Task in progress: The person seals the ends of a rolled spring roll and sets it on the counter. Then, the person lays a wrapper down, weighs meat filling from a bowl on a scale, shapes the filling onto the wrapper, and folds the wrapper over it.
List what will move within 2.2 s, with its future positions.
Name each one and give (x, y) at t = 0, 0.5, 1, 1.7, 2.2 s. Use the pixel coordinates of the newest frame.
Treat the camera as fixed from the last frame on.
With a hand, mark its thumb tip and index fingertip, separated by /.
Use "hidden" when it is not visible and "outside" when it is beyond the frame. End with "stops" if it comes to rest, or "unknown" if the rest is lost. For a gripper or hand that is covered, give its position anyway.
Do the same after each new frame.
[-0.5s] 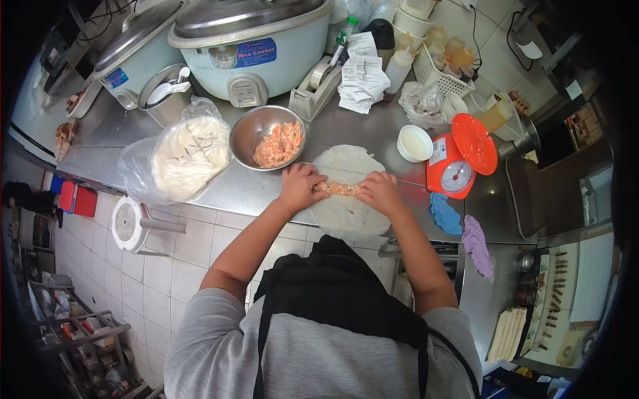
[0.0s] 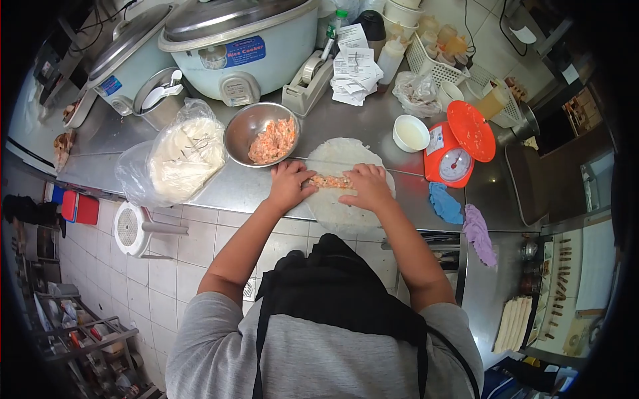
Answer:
round white spring roll wrapper: (345, 182) (349, 182) (359, 166) stops
strip of pink meat filling: (333, 183) (350, 184) hidden hidden hidden
left hand: (313, 193)/(313, 173) (329, 221)/(327, 215) (342, 152)/(338, 150) (335, 156)/(328, 152) (340, 148)/(329, 145)
right hand: (343, 201)/(346, 175) (396, 192)/(403, 174) (352, 197)/(352, 181) (334, 188)/(335, 175) (318, 183)/(320, 171)

